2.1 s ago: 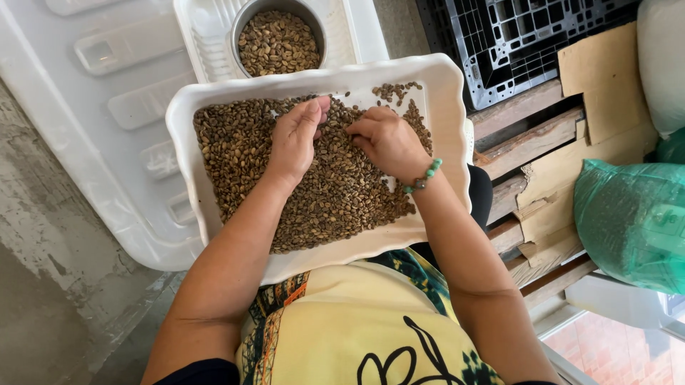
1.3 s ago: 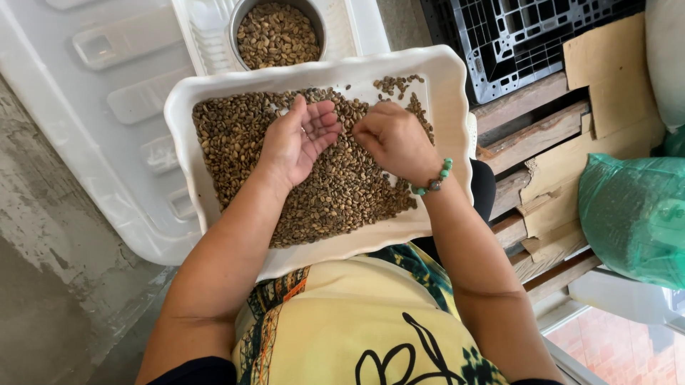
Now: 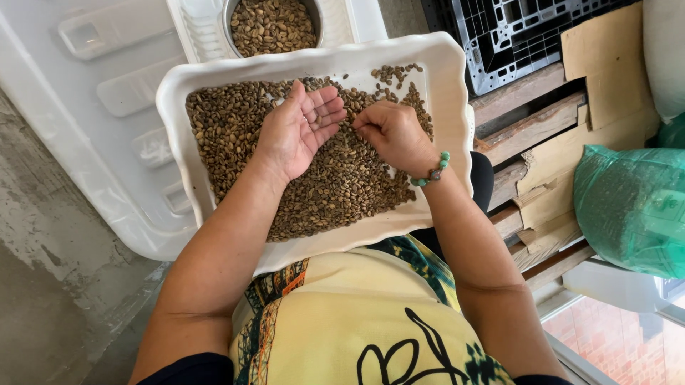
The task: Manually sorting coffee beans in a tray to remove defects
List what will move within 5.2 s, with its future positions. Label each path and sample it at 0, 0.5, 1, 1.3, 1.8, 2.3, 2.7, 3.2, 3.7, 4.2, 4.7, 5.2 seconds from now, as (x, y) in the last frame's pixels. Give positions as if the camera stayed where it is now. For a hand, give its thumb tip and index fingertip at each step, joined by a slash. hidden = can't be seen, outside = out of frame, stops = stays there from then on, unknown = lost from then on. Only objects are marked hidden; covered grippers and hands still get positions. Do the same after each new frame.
left hand: (294, 80)/(336, 90) (298, 83)/(340, 95) (298, 84)/(338, 96) (286, 81)/(331, 90) (274, 81)/(321, 85) (284, 83)/(328, 91) (289, 87)/(332, 95) (291, 90)/(334, 97) (289, 88)/(331, 96) stops
right hand: (360, 128)/(358, 129) (364, 132)/(360, 126) (369, 125)/(361, 118) (382, 147)/(392, 106) (370, 141)/(348, 129) (412, 99)/(399, 87) (365, 155)/(337, 135) (416, 143)/(405, 123) (387, 155)/(378, 124) (375, 148)/(358, 144) (362, 127)/(364, 130) (362, 124)/(360, 126)

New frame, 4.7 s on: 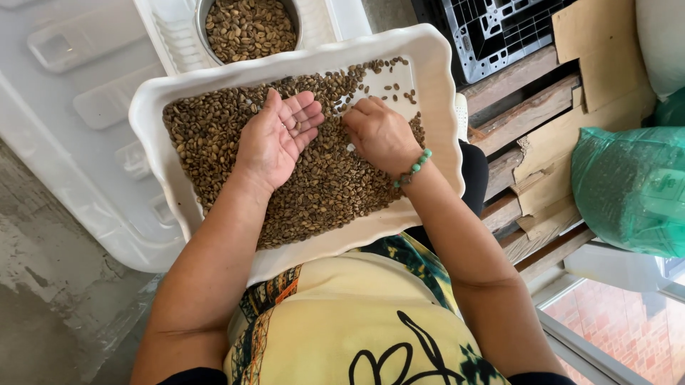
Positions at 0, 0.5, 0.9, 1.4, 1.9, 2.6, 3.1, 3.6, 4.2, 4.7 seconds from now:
small handful of coffee beans: (295, 126) (293, 125) (294, 125) (294, 123) (295, 125) (295, 129) (302, 127) (302, 125) (305, 129) (314, 136)
left hand: (267, 90)/(312, 96) (266, 89)/(310, 94) (267, 88)/(310, 93) (267, 86)/(312, 91) (269, 88)/(312, 94) (279, 92)/(317, 99) (278, 91)/(319, 100) (276, 90)/(315, 98) (276, 91)/(319, 100) (290, 98)/(330, 109)
right hand: (349, 124)/(351, 128) (349, 122)/(347, 124) (354, 114)/(351, 120) (347, 123)/(348, 123) (361, 121)/(357, 121) (340, 119)/(341, 126) (360, 183)/(363, 161) (340, 186)/(308, 178) (398, 157)/(387, 147) (399, 168)/(394, 158)

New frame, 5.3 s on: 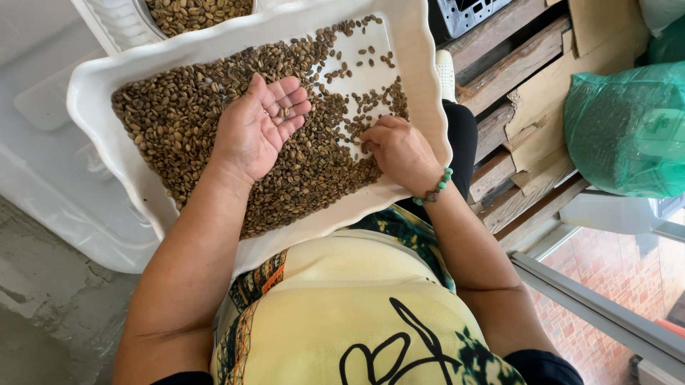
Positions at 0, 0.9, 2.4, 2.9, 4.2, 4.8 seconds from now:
small handful of coffee beans: (285, 112) (283, 113) (277, 108) (277, 111) (267, 100) (254, 94)
left hand: (253, 75)/(297, 82) (254, 78)/(297, 82) (245, 72)/(294, 78) (248, 74)/(296, 80) (230, 67)/(280, 69) (215, 62)/(267, 60)
right hand: (367, 145)/(363, 143) (352, 132)/(359, 138) (368, 168)/(360, 164) (344, 151)/(327, 124) (309, 153)/(278, 135) (322, 147)/(295, 142)

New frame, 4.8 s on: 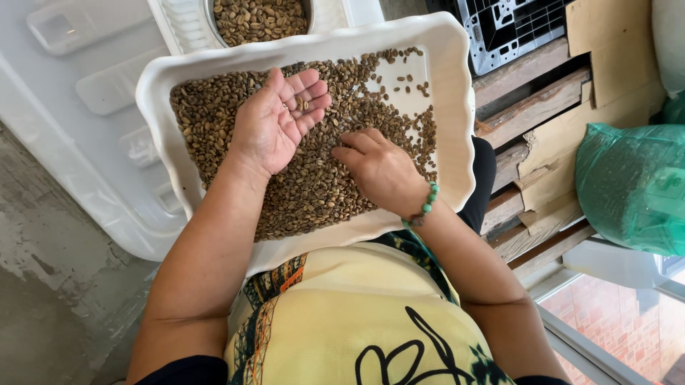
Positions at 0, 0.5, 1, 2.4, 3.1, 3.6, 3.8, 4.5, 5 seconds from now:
small handful of coffee beans: (301, 104) (300, 103) (306, 106) (312, 110) (311, 111) (319, 114) (328, 123) stops
left hand: (273, 71)/(317, 74) (272, 69)/(314, 73) (280, 72)/(320, 77) (289, 77)/(328, 84) (291, 77)/(328, 85) (297, 78)/(335, 88) (311, 90)/(345, 100) (303, 85)/(342, 97) (300, 83)/(339, 93)
right hand: (352, 160)/(329, 152) (348, 168)/(334, 163) (385, 139)/(369, 120) (341, 171)/(327, 166) (412, 129)/(405, 114) (383, 119)/(386, 122) (368, 123)/(368, 128) (381, 131)/(374, 130) (363, 176)/(360, 142)

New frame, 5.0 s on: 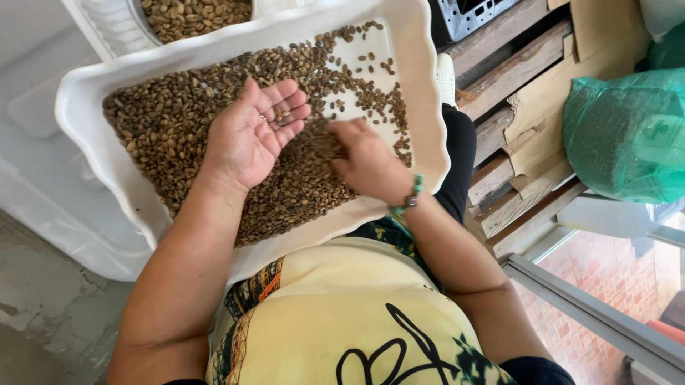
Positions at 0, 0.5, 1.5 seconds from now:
left hand: (246, 78)/(295, 83) (246, 79)/(295, 83) (268, 90)/(309, 93)
right hand: (336, 168)/(327, 132) (397, 134)/(391, 110) (371, 120)/(359, 116)

